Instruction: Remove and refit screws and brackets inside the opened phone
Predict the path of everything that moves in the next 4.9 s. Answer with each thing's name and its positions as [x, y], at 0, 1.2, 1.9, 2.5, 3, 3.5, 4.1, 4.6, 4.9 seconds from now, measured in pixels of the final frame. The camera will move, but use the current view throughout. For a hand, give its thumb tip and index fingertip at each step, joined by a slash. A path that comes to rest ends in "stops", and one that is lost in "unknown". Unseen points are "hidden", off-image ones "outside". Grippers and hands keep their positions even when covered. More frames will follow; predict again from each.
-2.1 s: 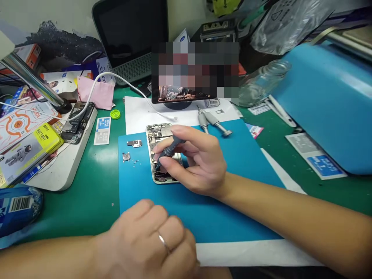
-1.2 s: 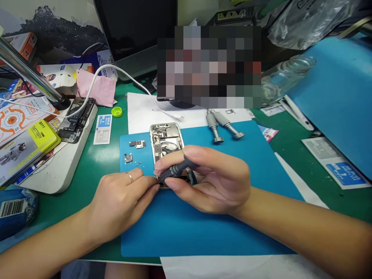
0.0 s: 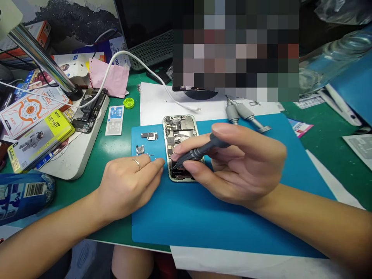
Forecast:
dark grey precision screwdriver: [201, 151] hidden hidden [243, 114] stops
grey precision screwdriver with silver rings: [248, 115] [248, 115] [248, 115] [248, 115] [315, 77] [281, 123] [255, 128] [209, 176] [202, 175]
left hand: [160, 168]/[161, 165] [173, 193]/[173, 187] [171, 194]/[176, 188] [172, 192]/[177, 187] [172, 193]/[177, 188] [173, 194]/[175, 190] [171, 188]/[173, 179] [171, 188]/[170, 170] [172, 189]/[175, 171]

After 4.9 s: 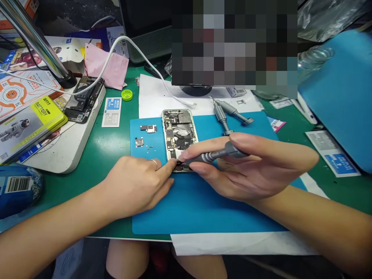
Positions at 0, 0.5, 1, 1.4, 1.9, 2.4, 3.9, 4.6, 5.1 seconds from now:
grey precision screwdriver with silver rings: [212, 156] [205, 157] [203, 157] [201, 160] [199, 160] [197, 157] [205, 154] [216, 145] [223, 148]
left hand: [172, 178]/[173, 163] [170, 174]/[171, 166] [172, 175]/[173, 164] [171, 174]/[173, 162] [170, 174]/[173, 163] [169, 175]/[172, 164] [171, 176]/[172, 165] [173, 177]/[177, 159] [171, 170]/[166, 170]
right hand: [193, 159]/[231, 124] [188, 161]/[219, 131] [191, 159]/[222, 137] [187, 165]/[217, 142] [188, 166]/[218, 143] [189, 165]/[216, 142] [190, 163]/[230, 133] [197, 156]/[251, 123] unknown

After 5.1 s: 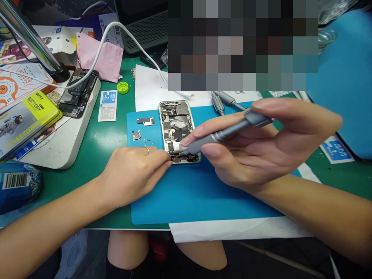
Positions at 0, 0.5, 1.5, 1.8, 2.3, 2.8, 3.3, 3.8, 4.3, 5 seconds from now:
grey precision screwdriver with silver rings: [219, 136] [218, 125] [230, 122] [212, 124] [204, 123] [205, 121] [205, 119] [207, 118] [206, 119] [204, 119]
left hand: [168, 162]/[163, 162] [160, 159]/[147, 167] [174, 172]/[160, 160] [167, 169]/[170, 167] [168, 169]/[174, 164] [169, 170]/[176, 164] [170, 170]/[178, 161] [170, 175]/[181, 163] [172, 176]/[181, 160] [173, 177]/[182, 160]

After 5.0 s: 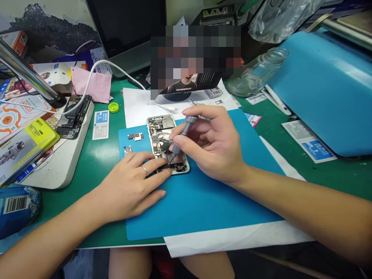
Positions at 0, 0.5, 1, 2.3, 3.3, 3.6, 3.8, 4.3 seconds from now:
grey precision screwdriver with silver rings: [183, 136] [180, 138] [180, 139] [187, 134] [184, 135] [185, 135] [186, 132] [187, 120]
left hand: [165, 190]/[172, 173] [165, 192]/[173, 174] [155, 173]/[160, 164] [163, 165]/[163, 164] [162, 166]/[163, 165] [165, 178]/[168, 170] [165, 182]/[167, 169] [168, 190]/[169, 171]
right hand: [175, 139]/[185, 117] [172, 143]/[179, 121] [172, 143]/[181, 121] [178, 136]/[192, 115] [176, 139]/[187, 117] [176, 138]/[185, 116] [177, 138]/[184, 113] [188, 123]/[180, 120]

